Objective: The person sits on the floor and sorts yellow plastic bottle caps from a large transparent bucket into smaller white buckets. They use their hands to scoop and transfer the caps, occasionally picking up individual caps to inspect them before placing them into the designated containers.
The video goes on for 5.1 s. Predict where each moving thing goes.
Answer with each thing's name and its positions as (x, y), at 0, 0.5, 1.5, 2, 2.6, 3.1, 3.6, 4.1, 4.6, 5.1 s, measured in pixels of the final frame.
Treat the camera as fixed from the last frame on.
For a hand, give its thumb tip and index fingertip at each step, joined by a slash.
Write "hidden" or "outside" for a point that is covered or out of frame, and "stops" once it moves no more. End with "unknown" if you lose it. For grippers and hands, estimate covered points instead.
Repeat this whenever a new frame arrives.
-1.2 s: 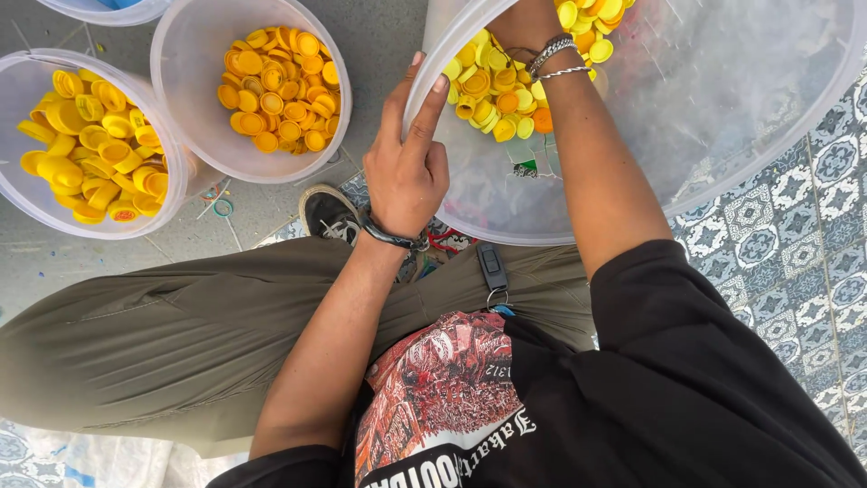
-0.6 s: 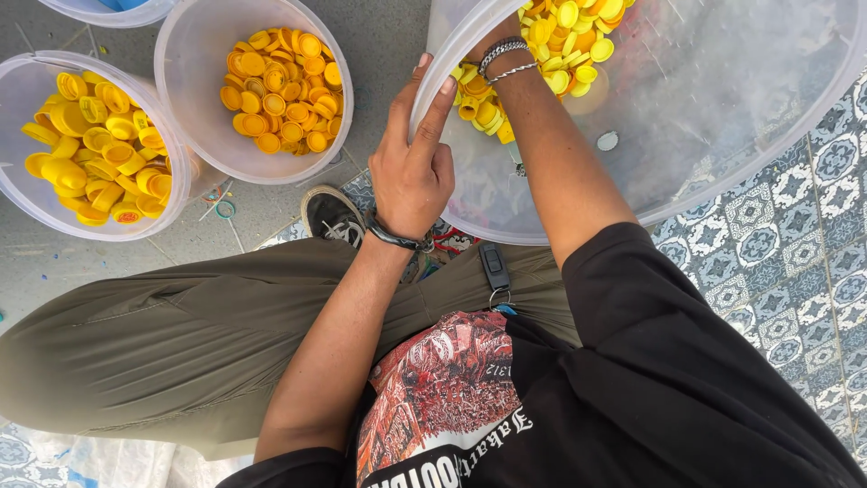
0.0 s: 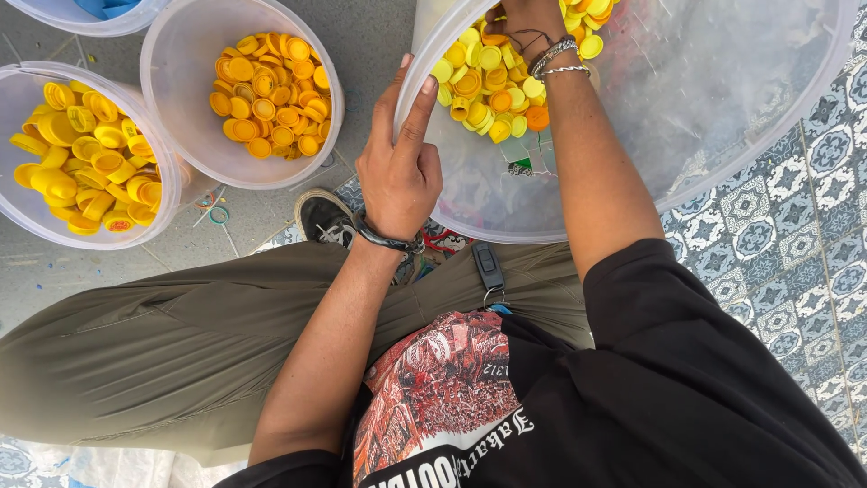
large transparent bucket: (616, 77) (620, 72) (616, 67) (617, 64) (614, 63) (617, 64) (625, 58) (595, 41) (581, 47) (624, 68)
left hand: (412, 140)/(430, 80) (416, 139)/(436, 75) (418, 142)/(438, 78) (419, 140)/(441, 78) (418, 140)/(441, 80) (420, 141)/(444, 79) (418, 141)/(439, 77) (416, 127)/(431, 60) (444, 122)/(447, 64) (431, 142)/(457, 77)
right hand: outside/(491, 4) (468, 23)/(471, 12) (485, 5)/(492, 8) outside outside outside outside outside (270, 190)/(201, 112) (490, 19)/(495, 17)

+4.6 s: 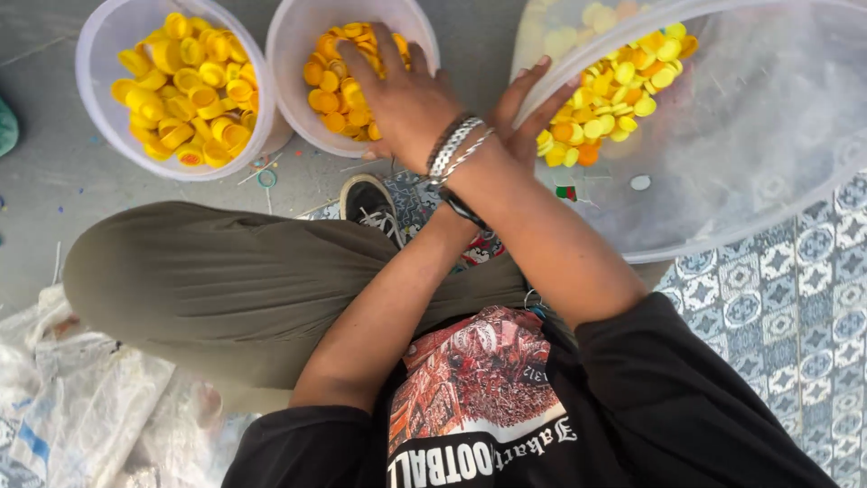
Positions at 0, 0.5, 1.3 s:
large transparent bucket: (698, 106) (731, 133) (704, 96)
left hand: (545, 135)/(574, 85) (530, 149)/(589, 96) (538, 124)/(581, 67)
right hand: (375, 143)/(360, 51) (585, 70)/(589, 71) (566, 40)/(570, 22)

